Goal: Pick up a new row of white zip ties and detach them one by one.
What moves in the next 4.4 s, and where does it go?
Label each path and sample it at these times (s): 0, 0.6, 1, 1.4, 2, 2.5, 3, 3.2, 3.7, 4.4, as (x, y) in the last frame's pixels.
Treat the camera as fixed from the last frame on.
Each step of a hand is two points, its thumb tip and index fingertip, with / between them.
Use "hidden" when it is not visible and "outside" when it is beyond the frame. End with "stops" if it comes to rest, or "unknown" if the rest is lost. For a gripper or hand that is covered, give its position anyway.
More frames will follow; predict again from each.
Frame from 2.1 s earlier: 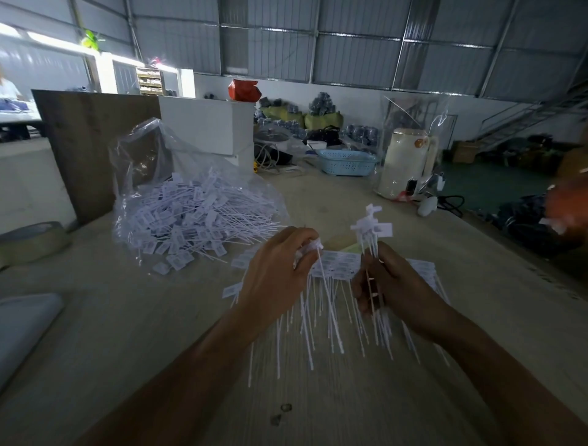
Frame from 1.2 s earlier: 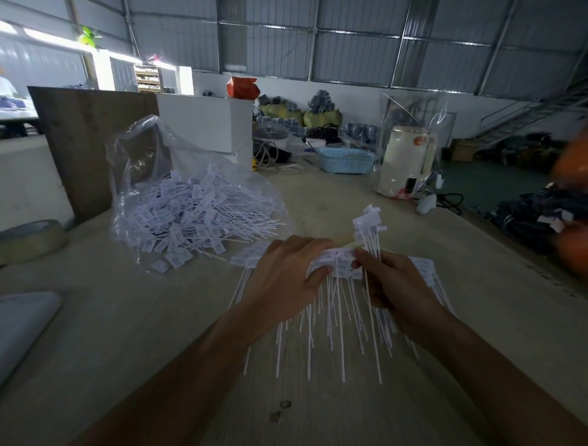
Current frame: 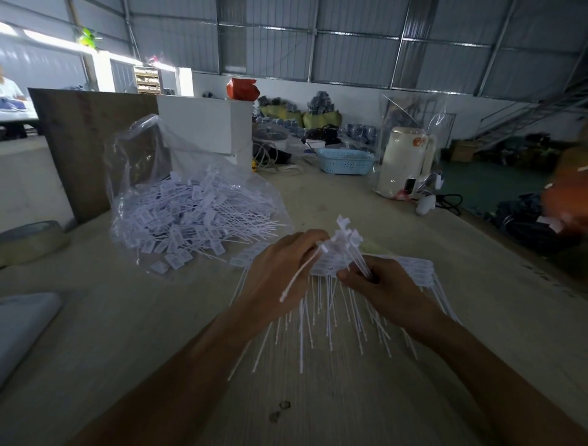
bunch of loose white zip ties: (354, 253) (352, 253) (354, 248) (357, 245) (370, 240) (366, 242) (357, 243) (362, 240) (354, 246) (373, 239)
row of joined white zip ties: (301, 261) (308, 261) (315, 268) (316, 268) (322, 264) (316, 262) (317, 261) (319, 258) (319, 260) (332, 261)
left hand: (318, 249)/(327, 237) (320, 258)/(329, 243) (340, 272)/(336, 256) (339, 267)/(341, 255) (326, 264)/(331, 246) (321, 252)/(332, 249) (321, 253)/(330, 254) (324, 251)/(337, 248) (314, 257)/(326, 248) (333, 265)/(335, 243)
right hand: (340, 268)/(357, 289) (352, 261)/(353, 288) (347, 254)/(339, 279) (345, 255)/(349, 281) (356, 246)/(354, 269) (351, 252)/(354, 273) (351, 254)/(355, 277) (354, 248)/(355, 279) (348, 261)/(345, 282) (360, 247)/(360, 267)

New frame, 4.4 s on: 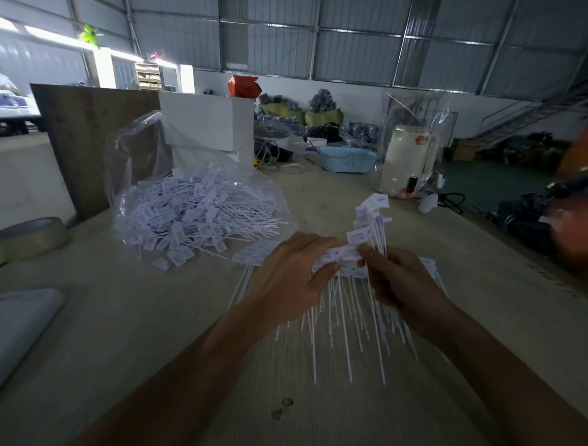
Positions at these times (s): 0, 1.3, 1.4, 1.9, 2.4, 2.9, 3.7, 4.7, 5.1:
bunch of loose white zip ties: (376, 237) (362, 240) (359, 242) (354, 249) (360, 246) (380, 238) (376, 237) (355, 244) (355, 243)
row of joined white zip ties: (334, 258) (324, 255) (322, 251) (322, 253) (331, 266) (341, 260) (339, 250) (327, 255) (325, 249)
left hand: (336, 263)/(338, 241) (327, 257)/(330, 250) (323, 248)/(324, 243) (319, 250)/(328, 237) (340, 272)/(346, 246) (331, 271)/(336, 244) (324, 248)/(330, 266) (329, 250)/(334, 242) (314, 240)/(320, 235)
right hand: (363, 245)/(363, 265) (345, 257)/(360, 279) (345, 263)/(364, 283) (351, 260)/(357, 286) (339, 264)/(347, 284) (359, 252)/(354, 268) (359, 247)/(356, 266) (342, 255)/(335, 262) (342, 252)/(334, 269)

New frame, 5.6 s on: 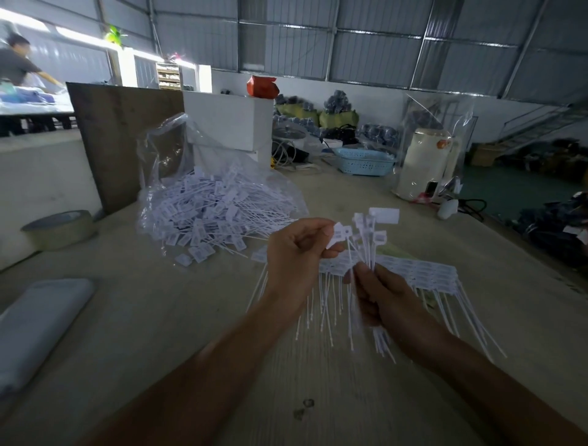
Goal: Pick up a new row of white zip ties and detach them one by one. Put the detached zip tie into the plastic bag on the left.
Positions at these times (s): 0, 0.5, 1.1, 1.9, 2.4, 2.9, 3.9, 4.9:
clear plastic bag of zip ties: (219, 202) (219, 202) (213, 195) (207, 190) (214, 192) (220, 204) stops
row of joined white zip ties: hidden hidden hidden hidden hidden (356, 273) (352, 267) (336, 262)
left hand: (328, 229)/(334, 225) (296, 221)/(299, 218) (143, 227)/(140, 216) (154, 234)/(143, 197) (197, 215)/(204, 178) (342, 291)/(350, 276) (348, 270)/(356, 255) (327, 262)/(335, 247)
right hand: (359, 264)/(352, 292) (366, 257)/(358, 286) (208, 217)/(209, 213) (192, 226)/(189, 194) (263, 252)/(255, 239) (415, 296)/(405, 284) (439, 271)/(449, 289) (436, 279)/(428, 284)

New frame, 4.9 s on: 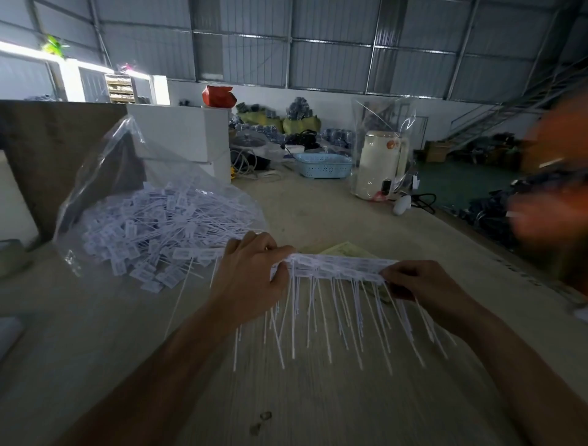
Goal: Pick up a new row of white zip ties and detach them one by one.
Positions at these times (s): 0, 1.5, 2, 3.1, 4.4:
row of joined white zip ties: (289, 267) (289, 294) (293, 280) (263, 285) (261, 292)
left hand: (279, 267)/(287, 252) (336, 297)/(336, 259) (326, 287)/(336, 257) (330, 278)/(331, 263) (333, 277)/(336, 269)
right hand: (384, 272)/(378, 278) (385, 262)/(383, 275) (403, 247)/(402, 259) (351, 267)/(352, 277) (357, 267)/(354, 265)

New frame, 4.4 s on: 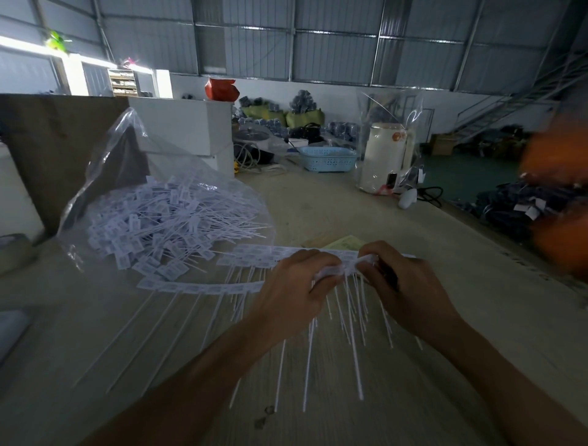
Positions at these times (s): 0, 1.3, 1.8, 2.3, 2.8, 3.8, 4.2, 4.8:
row of joined white zip ties: (265, 286) (269, 284) (265, 282) (262, 287) (261, 291) (259, 295) (256, 294) (253, 294)
bunch of loose white zip ties: hidden hidden hidden hidden hidden (369, 297) (374, 302) (366, 271)
left hand: (338, 271)/(341, 263) (345, 281)/(346, 261) (326, 277)/(328, 259) (322, 271)/(333, 266) (327, 268)/(333, 269) (324, 268)/(330, 258) (322, 272)/(332, 263) (324, 278)/(331, 261)
right hand: (362, 261)/(359, 259) (345, 272)/(355, 300) (353, 262)/(352, 289) (352, 271)/(360, 293) (349, 272)/(356, 291) (348, 280)/(336, 273) (350, 275)/(351, 236) (355, 264)/(346, 269)

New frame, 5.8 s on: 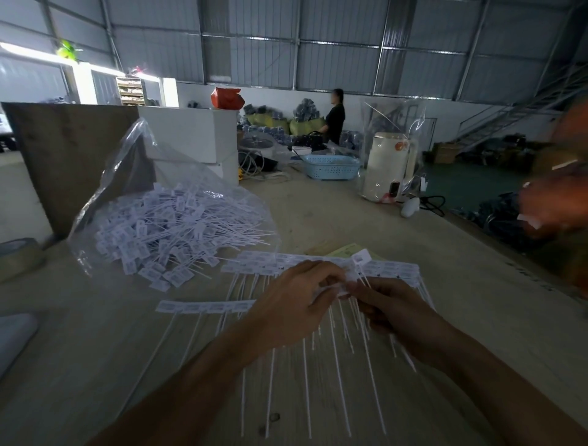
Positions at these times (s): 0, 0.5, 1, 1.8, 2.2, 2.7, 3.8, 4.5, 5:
bunch of loose white zip ties: (366, 278) (371, 277) (372, 273) (367, 270) (364, 276) (371, 270) (376, 270) (371, 277) (377, 270)
left hand: (337, 288)/(343, 276) (329, 286)/(334, 268) (331, 284)/(334, 269) (328, 282)/(332, 275) (330, 284)/(331, 277) (335, 288)/(335, 276) (342, 291)/(344, 282) (353, 292)/(344, 277) (339, 300)/(338, 275)
right hand: (349, 282)/(352, 304) (355, 276)/(345, 299) (357, 277)/(345, 296) (358, 277)/(345, 297) (352, 280)/(345, 302) (359, 274)/(352, 295) (361, 268)/(364, 293) (350, 275)/(353, 305) (361, 277)/(362, 303)

